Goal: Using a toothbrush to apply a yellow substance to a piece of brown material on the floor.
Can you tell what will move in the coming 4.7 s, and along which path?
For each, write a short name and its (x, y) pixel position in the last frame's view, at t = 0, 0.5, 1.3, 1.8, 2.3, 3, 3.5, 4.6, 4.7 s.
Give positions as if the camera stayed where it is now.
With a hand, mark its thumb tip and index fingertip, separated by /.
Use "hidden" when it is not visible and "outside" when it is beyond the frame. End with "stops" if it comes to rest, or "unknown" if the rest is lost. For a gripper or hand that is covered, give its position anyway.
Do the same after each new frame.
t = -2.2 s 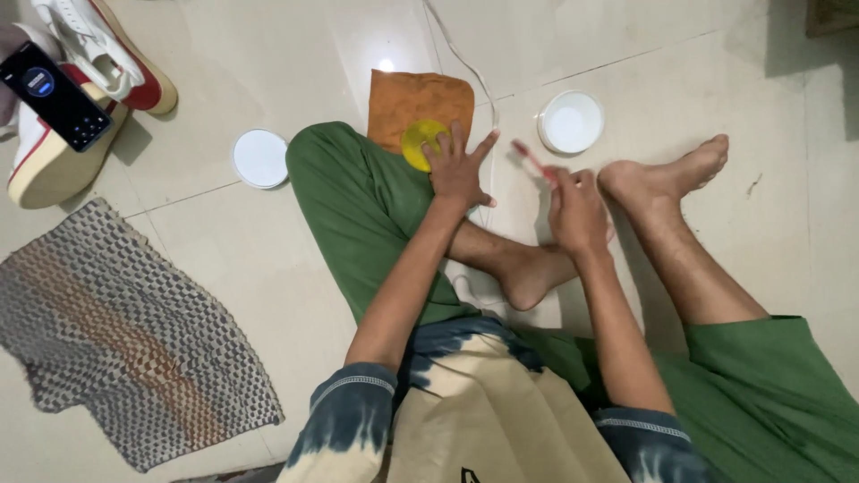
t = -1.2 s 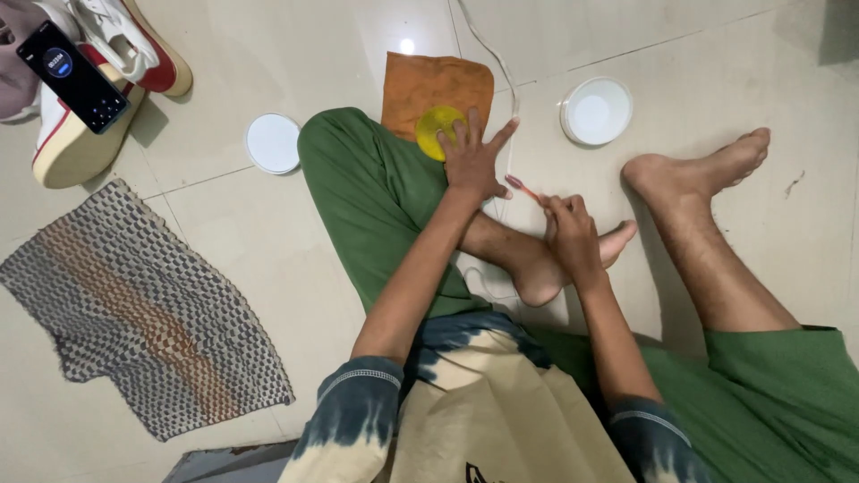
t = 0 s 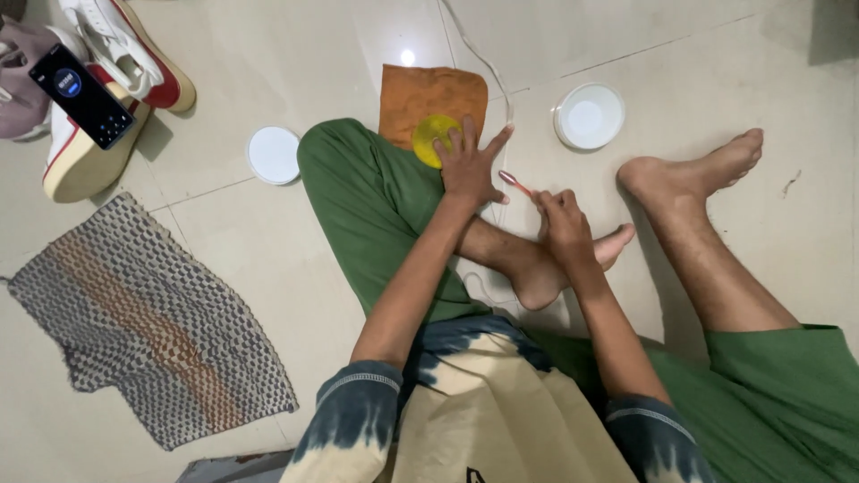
red-orange toothbrush: (523, 189) (527, 165) (524, 167) (525, 162) (523, 168) (525, 167) (525, 167) (525, 196) (525, 185)
right hand: (539, 206)/(537, 198) (537, 169)/(543, 178) (537, 164)/(545, 181) (535, 161)/(544, 177) (531, 169)/(539, 185) (535, 167)/(537, 186) (537, 180)/(539, 181) (540, 213)/(536, 199) (543, 200)/(537, 191)

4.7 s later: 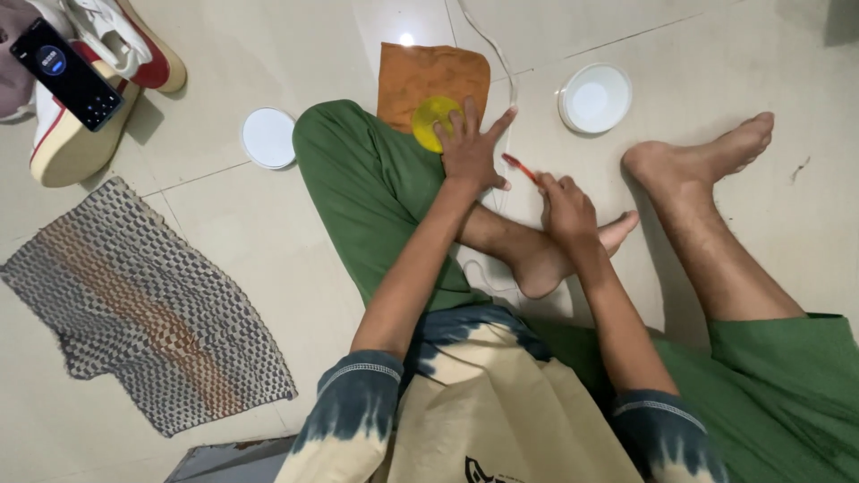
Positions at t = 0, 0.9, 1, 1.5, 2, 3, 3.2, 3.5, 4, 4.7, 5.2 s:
red-orange toothbrush: (526, 172) (516, 153) (510, 163) (522, 161) (526, 173) (527, 159) (525, 186) (526, 152) (531, 170) (530, 156) (528, 172)
right hand: (544, 188)/(538, 178) (527, 169)/(521, 159) (521, 180)/(515, 170) (538, 178)/(533, 168) (544, 186)/(543, 183) (540, 179)/(538, 172) (544, 204)/(536, 196) (544, 168)/(538, 160) (549, 186)/(542, 179) (545, 161)/(551, 159) (545, 197)/(539, 189)

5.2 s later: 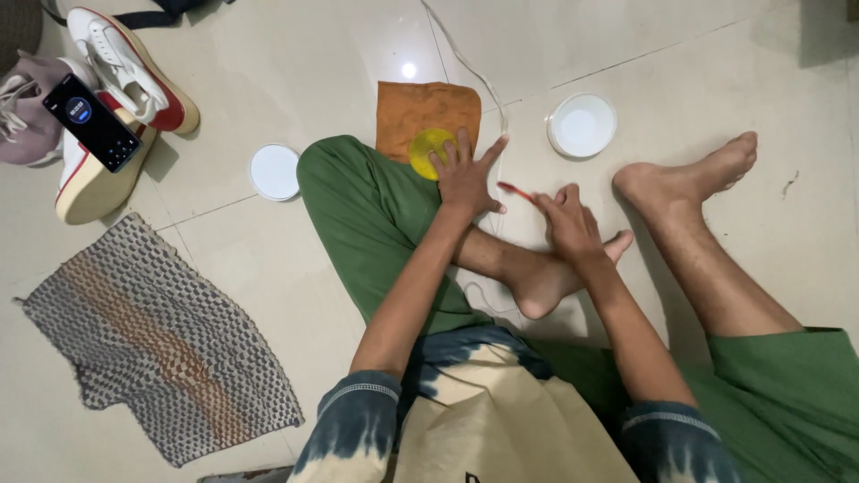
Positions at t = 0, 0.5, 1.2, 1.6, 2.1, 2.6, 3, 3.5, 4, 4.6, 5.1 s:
red-orange toothbrush: (522, 195) (521, 204) (511, 202) (524, 184) (518, 172) (518, 196) (518, 188) (514, 178) (517, 197) (518, 202) (518, 183)
right hand: (539, 218)/(534, 210) (533, 212)/(535, 209) (525, 208)/(530, 205) (541, 198)/(532, 188) (537, 212)/(532, 203) (535, 212)/(540, 200) (531, 213)/(534, 205) (537, 216)/(528, 206) stops

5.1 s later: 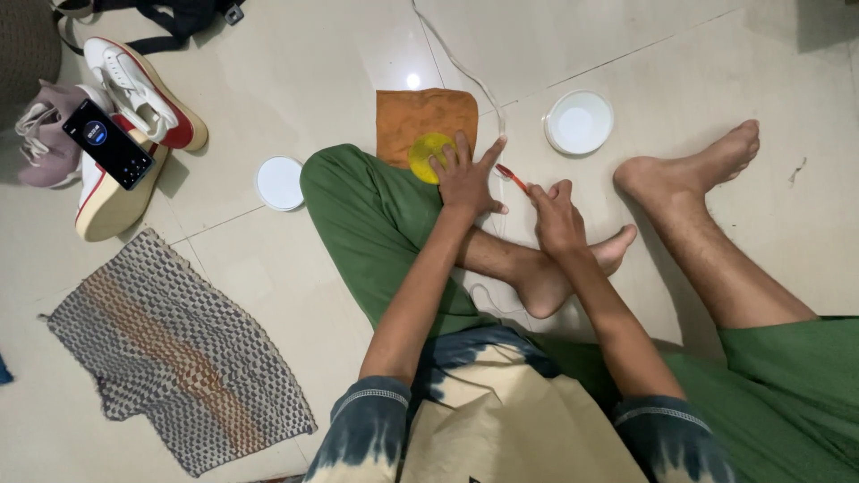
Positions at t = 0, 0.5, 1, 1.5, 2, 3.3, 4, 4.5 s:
right hand: (542, 216)/(536, 205) (533, 195)/(551, 203) (540, 211)/(540, 205) (533, 208)/(539, 205) (528, 191)/(550, 201) (536, 215)/(529, 203) (535, 208)/(536, 199) (542, 216)/(531, 205)

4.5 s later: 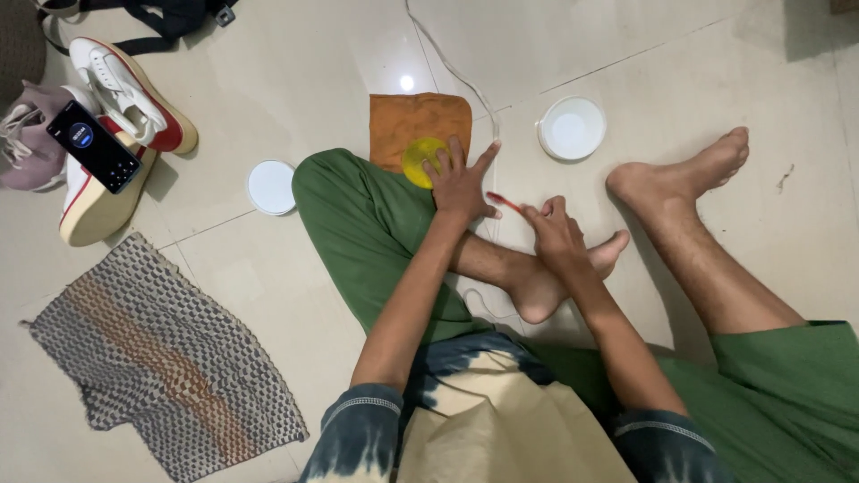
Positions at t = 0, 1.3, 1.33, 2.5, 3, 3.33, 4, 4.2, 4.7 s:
red-orange toothbrush: (511, 205) (506, 187) (507, 189) (512, 188) (515, 206) (513, 185) (513, 185) (514, 208) (516, 191)
right hand: (535, 222)/(524, 211) (526, 215)/(533, 210) (526, 215)/(534, 211) (530, 196)/(541, 196) (541, 221)/(524, 211) (527, 187)/(541, 191) (523, 190)/(543, 198) (537, 226)/(526, 216) (530, 199)/(540, 198)

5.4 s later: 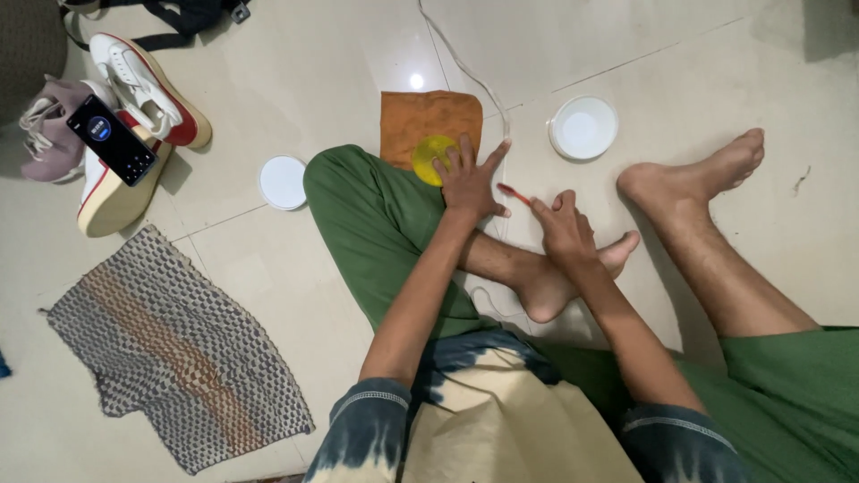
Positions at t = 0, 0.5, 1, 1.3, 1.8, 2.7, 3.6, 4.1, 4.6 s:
red-orange toothbrush: (522, 199) (520, 176) (519, 191) (520, 186) (518, 181) (521, 178) (522, 206) (521, 178) (520, 174)
right hand: (533, 200)/(556, 209) (529, 187)/(553, 199) (530, 198)/(551, 209) (527, 190)/(541, 199) (541, 203)/(532, 188) (525, 171)/(533, 194) (526, 198)/(541, 221) (529, 175)/(537, 196) (548, 198)/(531, 183)

